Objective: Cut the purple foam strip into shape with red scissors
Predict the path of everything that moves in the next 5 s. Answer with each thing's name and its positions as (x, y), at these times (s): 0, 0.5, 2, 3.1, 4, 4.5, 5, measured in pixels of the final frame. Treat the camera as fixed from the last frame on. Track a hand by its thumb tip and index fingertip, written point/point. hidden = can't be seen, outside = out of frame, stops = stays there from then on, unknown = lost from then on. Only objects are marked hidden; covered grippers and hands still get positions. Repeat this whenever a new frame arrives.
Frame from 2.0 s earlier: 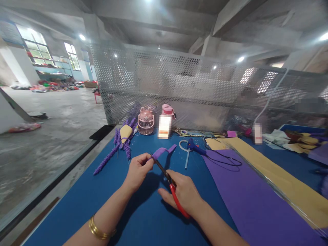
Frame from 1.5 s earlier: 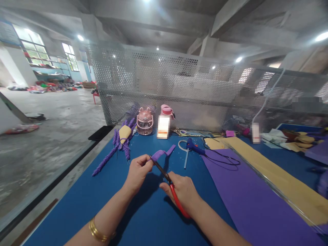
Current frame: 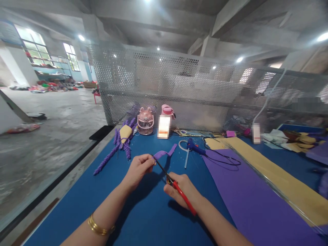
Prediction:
right hand: (162, 187)/(169, 189) (163, 182)/(169, 189) (162, 195)/(165, 184) (163, 187)/(168, 183) (162, 188)/(168, 183) (161, 181)/(170, 184) (163, 180)/(170, 184)

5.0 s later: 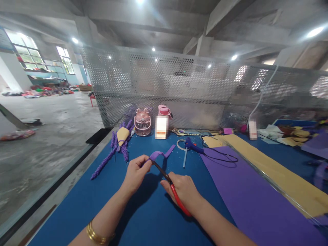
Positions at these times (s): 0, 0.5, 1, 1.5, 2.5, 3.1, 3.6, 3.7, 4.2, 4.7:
right hand: (161, 181)/(169, 184) (160, 184)/(168, 183) (161, 181)/(170, 182) (160, 187)/(169, 181) (162, 182)/(170, 185) (163, 180)/(169, 187) (164, 182)/(173, 192) (164, 182)/(173, 192) (163, 181)/(169, 188) (161, 185)/(169, 186)

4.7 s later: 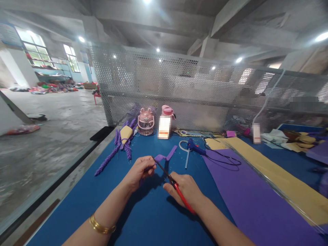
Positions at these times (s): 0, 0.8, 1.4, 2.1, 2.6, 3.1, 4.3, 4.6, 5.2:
right hand: (164, 184)/(171, 186) (162, 193)/(171, 181) (163, 189)/(171, 179) (163, 191)/(173, 180) (162, 190)/(173, 181) (166, 180)/(175, 181) (160, 194)/(171, 184) (160, 192)/(171, 183) (165, 182)/(171, 182)

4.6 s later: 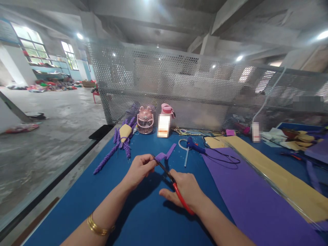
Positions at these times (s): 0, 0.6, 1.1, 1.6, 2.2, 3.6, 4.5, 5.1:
right hand: (159, 190)/(170, 181) (163, 181)/(170, 180) (163, 181)/(169, 182) (162, 182)/(169, 181) (158, 194)/(167, 180) (160, 193)/(166, 184) (165, 178)/(171, 188) (163, 184)/(169, 190)

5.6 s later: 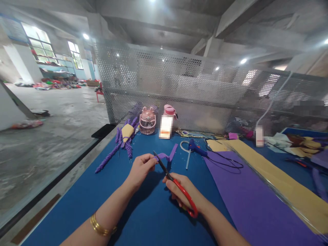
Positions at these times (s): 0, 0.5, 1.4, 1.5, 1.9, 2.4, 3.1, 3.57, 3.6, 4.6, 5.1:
purple foam strip: (167, 156) (161, 146) (165, 150) (165, 150) (165, 150) (165, 151) (166, 151) (165, 151) (165, 151) (166, 149) (166, 152)
left hand: (159, 159)/(155, 167) (151, 152)/(150, 158) (155, 157)/(153, 165) (155, 157)/(152, 165) (155, 157)/(152, 166) stops
right hand: (167, 180)/(164, 185) (164, 188)/(166, 183) (161, 191)/(167, 180) (161, 191)/(166, 179) (160, 195)/(167, 180) (159, 195)/(168, 182) (158, 198)/(167, 181) (158, 198)/(167, 181) (158, 197)/(167, 181) (160, 197)/(167, 179) (161, 187)/(170, 182)

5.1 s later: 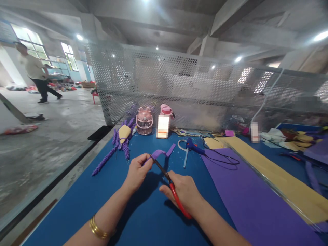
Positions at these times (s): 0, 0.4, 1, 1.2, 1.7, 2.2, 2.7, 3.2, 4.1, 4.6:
right hand: (159, 186)/(168, 181) (160, 182)/(169, 182) (161, 182)/(170, 181) (162, 182)/(170, 181) (159, 193)/(168, 185) (158, 187)/(167, 181) (161, 182)/(167, 184) (164, 181)/(169, 190) (167, 180)/(166, 190) (160, 192)/(162, 184)

